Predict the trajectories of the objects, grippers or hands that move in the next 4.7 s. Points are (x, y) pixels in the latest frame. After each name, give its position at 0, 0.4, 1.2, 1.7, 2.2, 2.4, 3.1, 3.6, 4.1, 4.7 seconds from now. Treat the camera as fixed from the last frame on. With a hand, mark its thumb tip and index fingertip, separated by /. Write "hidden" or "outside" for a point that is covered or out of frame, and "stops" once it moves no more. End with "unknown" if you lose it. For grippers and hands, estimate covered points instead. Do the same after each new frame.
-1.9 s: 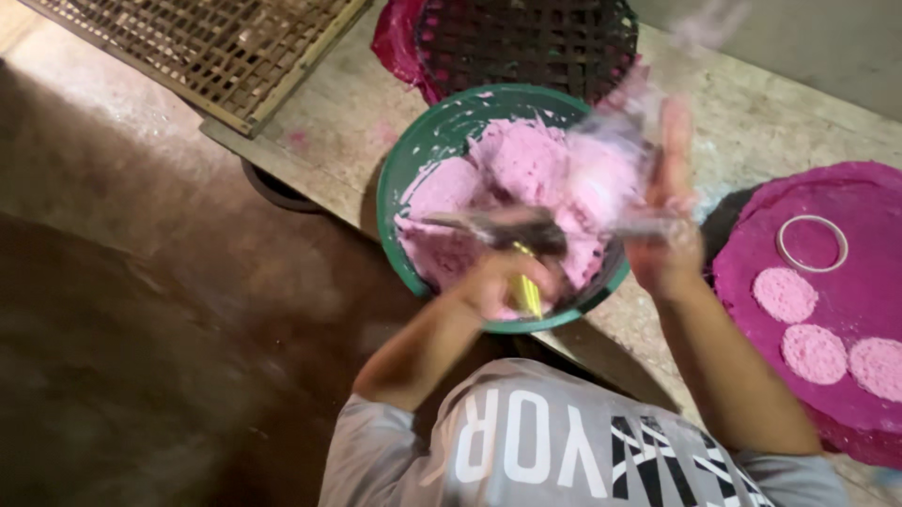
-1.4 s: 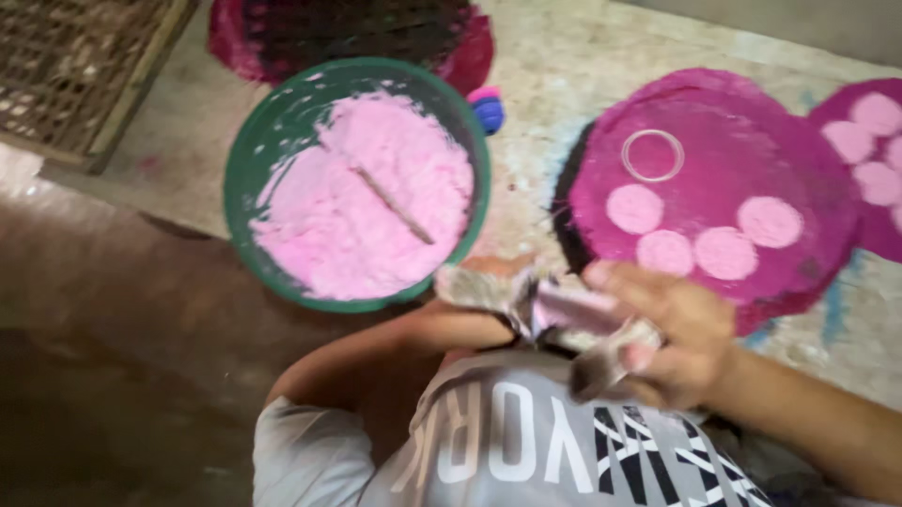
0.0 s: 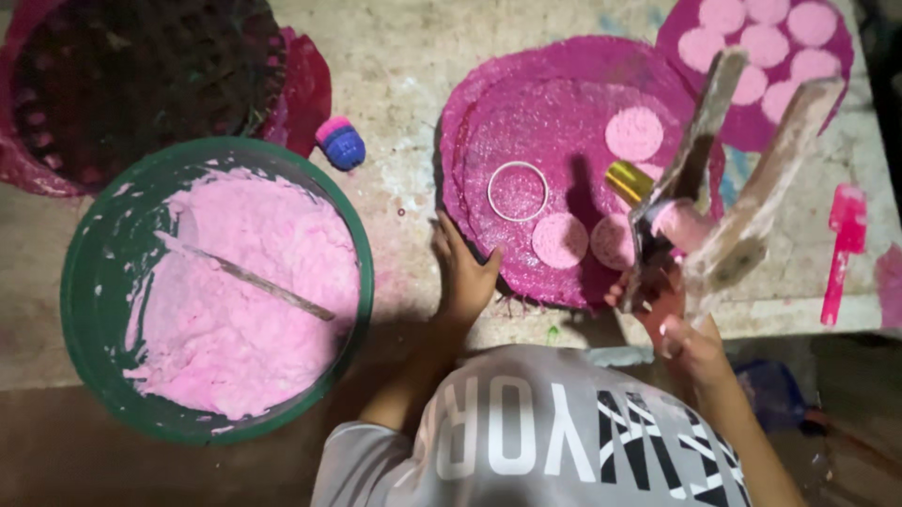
wooden dough press with brass cylinder: (684, 225) (659, 215) (571, 169) (544, 181) (530, 166) (530, 173) (540, 170) (711, 204) (813, 260) (645, 185)
white ring mold: (517, 192) (515, 197) (515, 206) (515, 206) (515, 206) (515, 206) (515, 206) (523, 208) (585, 184) hidden
left hand: (500, 247)/(445, 206) (517, 240)/(517, 210) (445, 103)/(459, 83) (424, 121)/(445, 112) (420, 87)/(436, 87) (430, 105)/(445, 100) (432, 84)/(461, 74) (521, 245)/(515, 159) (578, 218)/(590, 131) (528, 70)/(579, 89)
right hand: (670, 325)/(649, 268) (650, 310)/(629, 254) (633, 173)/(630, 232) (594, 187)/(609, 254) (577, 185)/(582, 214) (586, 189)/(601, 251) (590, 190)/(590, 226) (762, 264)/(684, 229) (856, 333)/(755, 283) (701, 196)/(679, 243)

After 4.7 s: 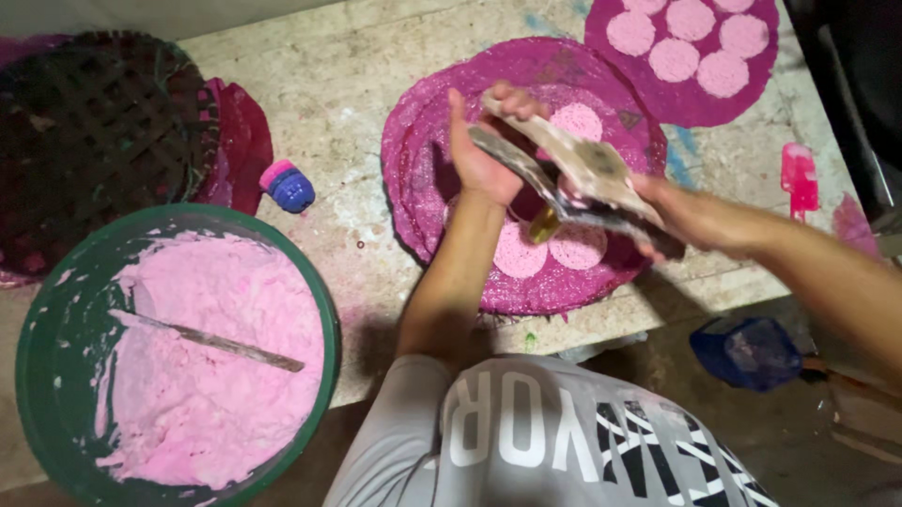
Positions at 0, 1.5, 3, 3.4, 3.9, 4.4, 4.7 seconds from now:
wooden dough press with brass cylinder: (581, 180) (543, 151) (791, 237) (584, 303) outside outside (109, 488)
dough-covered knife: (209, 339) (209, 339) (209, 339) (209, 339) (209, 339) (209, 339) (195, 325)
white ring mold: hidden (529, 196) (516, 150) (477, 161) stops
left hand: (443, 91)/(495, 101) (427, 85)/(459, 103) (541, 183)/(485, 100) (592, 342)/(600, 320) (481, 497)/(506, 466) outside outside/(177, 480)
right hand: (638, 182)/(628, 229) (589, 150)/(607, 183) (800, 293)/(735, 284) (642, 347)/(654, 301) outside/(577, 482) outside/(369, 486) (40, 399)/outside

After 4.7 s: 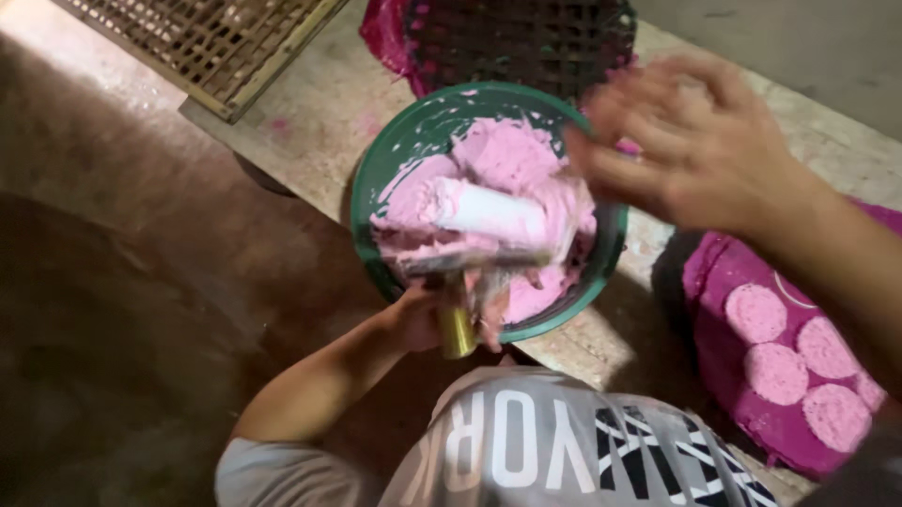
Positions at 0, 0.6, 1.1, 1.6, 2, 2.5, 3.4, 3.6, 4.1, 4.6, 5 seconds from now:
wooden dough press with brass cylinder: (472, 251) (374, 200) (375, 208) (342, 175) (454, 213) (443, 223) (436, 210) (440, 204) (415, 192) (453, 218) (430, 202)
dough-covered knife: (509, 205) (519, 168) (487, 203) (475, 236) (557, 204) (541, 248) (547, 251) (541, 213) (538, 212) (560, 246) (519, 217)
left hand: (492, 310)/(507, 287) (395, 224)/(385, 209) (402, 227)/(391, 215) (363, 192)/(351, 180) (467, 223)/(461, 192) (468, 241)/(461, 205) (461, 240)/(431, 175) (452, 224)/(418, 159) (440, 210)/(398, 156) (464, 224)/(445, 176) (443, 210)/(421, 154)
right hand: (612, 174)/(589, 156) (551, 177)/(556, 169) (494, 226)/(497, 211) (544, 254)/(515, 233) (610, 211)/(592, 194) (644, 270)/(599, 230) (603, 286)/(571, 245) (654, 253)/(605, 220) (630, 246)/(587, 217) (514, 267)/(503, 241) (578, 252)/(555, 219)

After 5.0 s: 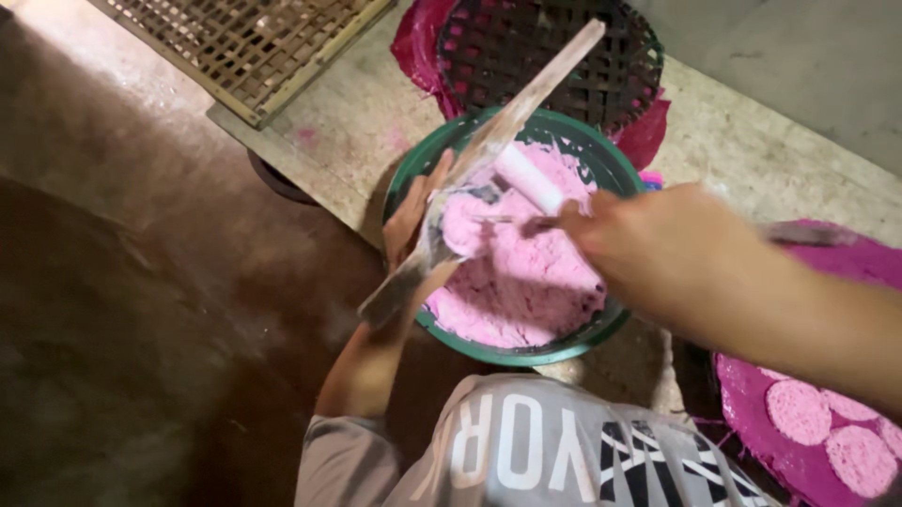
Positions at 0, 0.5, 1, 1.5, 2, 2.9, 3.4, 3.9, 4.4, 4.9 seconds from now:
wooden dough press with brass cylinder: (459, 204) (391, 186) (419, 177) (411, 160) (455, 188) (784, 442) outside outside outside (812, 413)
dough-covered knife: (543, 223) (523, 195) (510, 188) (502, 180) (509, 198) (523, 230) stops
white ring mold: (820, 307) (820, 307) (820, 307) (820, 307) (820, 307) (820, 307) (820, 307) (820, 307) (778, 337) (845, 329)
large round tray with magenta mats: (834, 369) (834, 369) (834, 369) (834, 369) (834, 369) (834, 369) (834, 369) outside (853, 350) (853, 350)
left hand: (470, 214)/(455, 158) (424, 195)/(381, 152) (449, 179)/(388, 130) (435, 195)/(431, 179) (471, 246)/(477, 226) (755, 471)/(769, 446) (803, 293)/(804, 254) (679, 314)/(680, 280) (745, 349)/(747, 338) (800, 261)/(880, 274)
right hand: (609, 253)/(586, 222) (607, 241)/(570, 195) (557, 243)/(541, 210) (540, 238)/(524, 203) (583, 223)/(593, 151) (827, 493)/outside outside/(884, 476) outside outside/(883, 454) (852, 480)/(757, 475)

